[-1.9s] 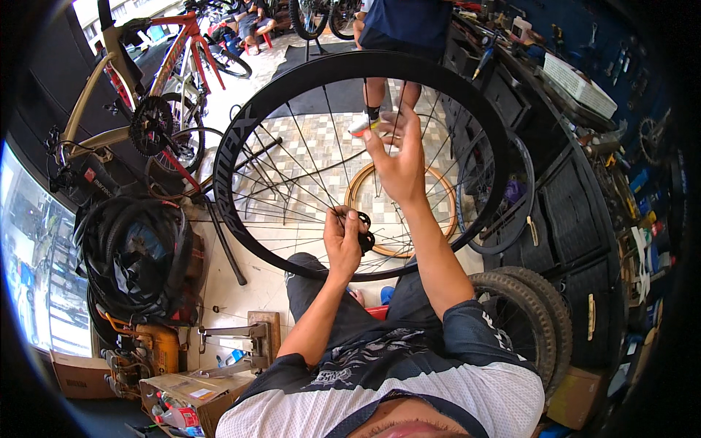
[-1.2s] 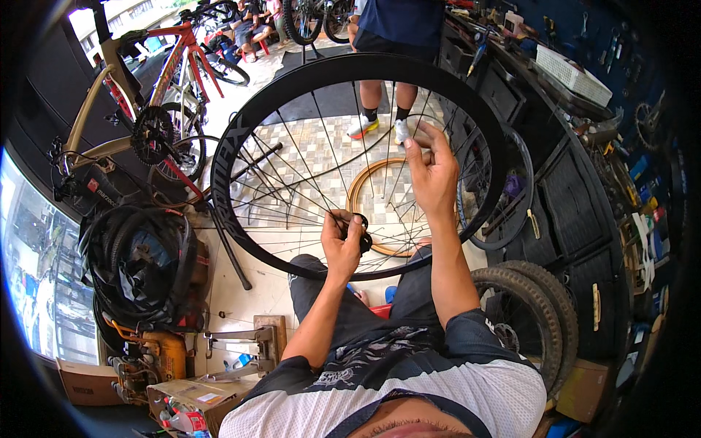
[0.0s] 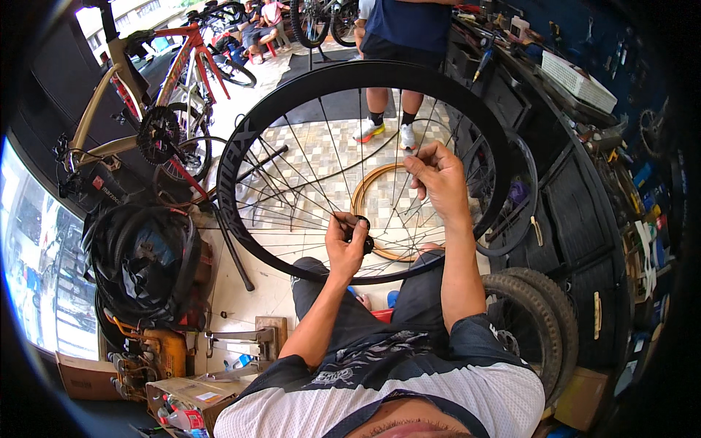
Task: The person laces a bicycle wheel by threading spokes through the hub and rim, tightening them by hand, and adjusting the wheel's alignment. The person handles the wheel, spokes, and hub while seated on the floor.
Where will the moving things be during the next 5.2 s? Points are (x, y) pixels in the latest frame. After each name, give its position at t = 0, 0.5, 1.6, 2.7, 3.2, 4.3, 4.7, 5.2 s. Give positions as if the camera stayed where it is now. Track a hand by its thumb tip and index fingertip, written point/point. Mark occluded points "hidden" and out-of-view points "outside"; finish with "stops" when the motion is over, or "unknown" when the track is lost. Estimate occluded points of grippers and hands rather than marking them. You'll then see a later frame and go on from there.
thin black spoke: (410, 157) (410, 164) (372, 134) (372, 150) (379, 161) (383, 173) (377, 180) (390, 206)
left hand: (364, 220)/(354, 220) (363, 220)/(354, 221) (364, 222)/(355, 221) (363, 218)/(354, 219) (362, 219)/(354, 219) (363, 219)/(354, 219) (363, 218)/(355, 219) (345, 219)/(355, 219)
right hand: (407, 159)/(414, 161) (409, 162)/(408, 162) (361, 141)/(367, 135) (368, 157)/(367, 153) (371, 168)/(375, 162) (374, 176)/(380, 175) (374, 188)/(371, 181) (387, 208)/(387, 187)

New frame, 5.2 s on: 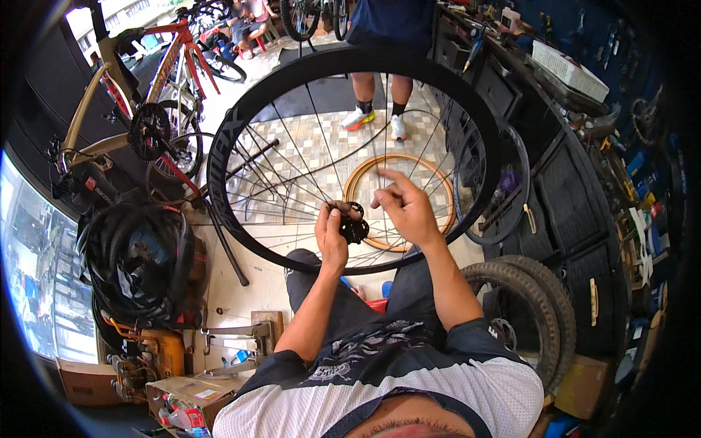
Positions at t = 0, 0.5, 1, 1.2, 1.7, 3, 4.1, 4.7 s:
thin black spoke: (380, 194) (473, 263) (414, 260) (410, 264) (385, 289) (363, 306) (356, 191) (354, 177)
left hand: (335, 208)/(345, 207) (365, 223)/(355, 207) (366, 219)/(349, 199) (366, 219)/(350, 201) (367, 225)/(351, 207) (352, 222)/(351, 201) (351, 237)/(353, 219) (356, 224)/(352, 213)
right hand: (377, 195)/(376, 175) (461, 214)/(451, 162) (419, 269)/(401, 239) (414, 273)/(397, 243) (395, 279)/(380, 247) (358, 303)/(357, 289) (351, 192)/(360, 200) (351, 172)/(347, 184)

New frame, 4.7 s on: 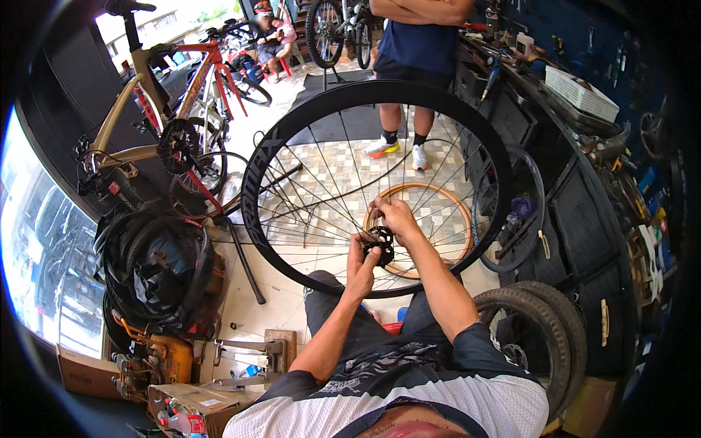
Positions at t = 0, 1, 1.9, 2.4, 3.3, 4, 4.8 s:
thin black spoke: (376, 204) (377, 206) (379, 169) (392, 177) (453, 232) (402, 219) (396, 222)
left hand: (377, 247)/(373, 237) (377, 251)/(367, 231) (389, 244)/(378, 230) (385, 243)/(380, 225) (367, 216)/(374, 218) (365, 218)/(374, 222) (370, 220)/(378, 223)
right hand: (373, 199)/(369, 210) (377, 207)/(372, 207) (379, 175)/(383, 143) (385, 184)/(390, 173) (452, 224)/(448, 213) (412, 222)/(397, 218) (398, 225)/(395, 214)

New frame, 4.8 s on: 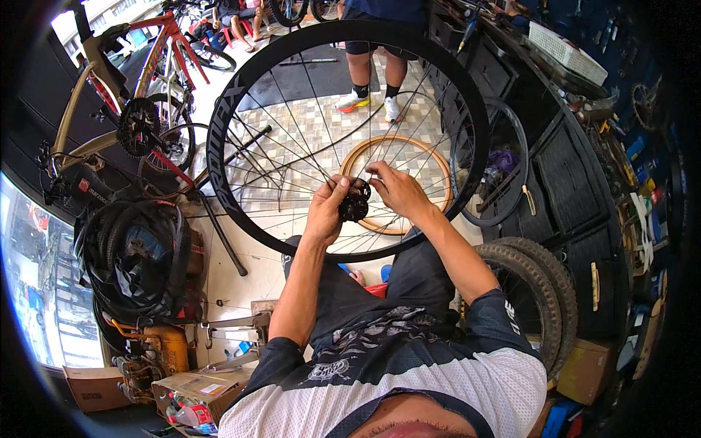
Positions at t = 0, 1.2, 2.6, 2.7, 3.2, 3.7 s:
thin black spoke: (371, 178) (350, 273) (363, 149) (363, 150) (358, 139) (355, 133)
left hand: (343, 179)/(352, 181) (345, 176)/(353, 178) (336, 201)/(319, 209) (333, 193)/(323, 199) (321, 71)/(338, 54) (322, 65)/(335, 56)
right hand: (374, 182)/(370, 170) (356, 284)/(343, 281) (363, 166)/(359, 153) (365, 168)/(361, 153) (363, 172)/(360, 156) (358, 169)/(359, 149)

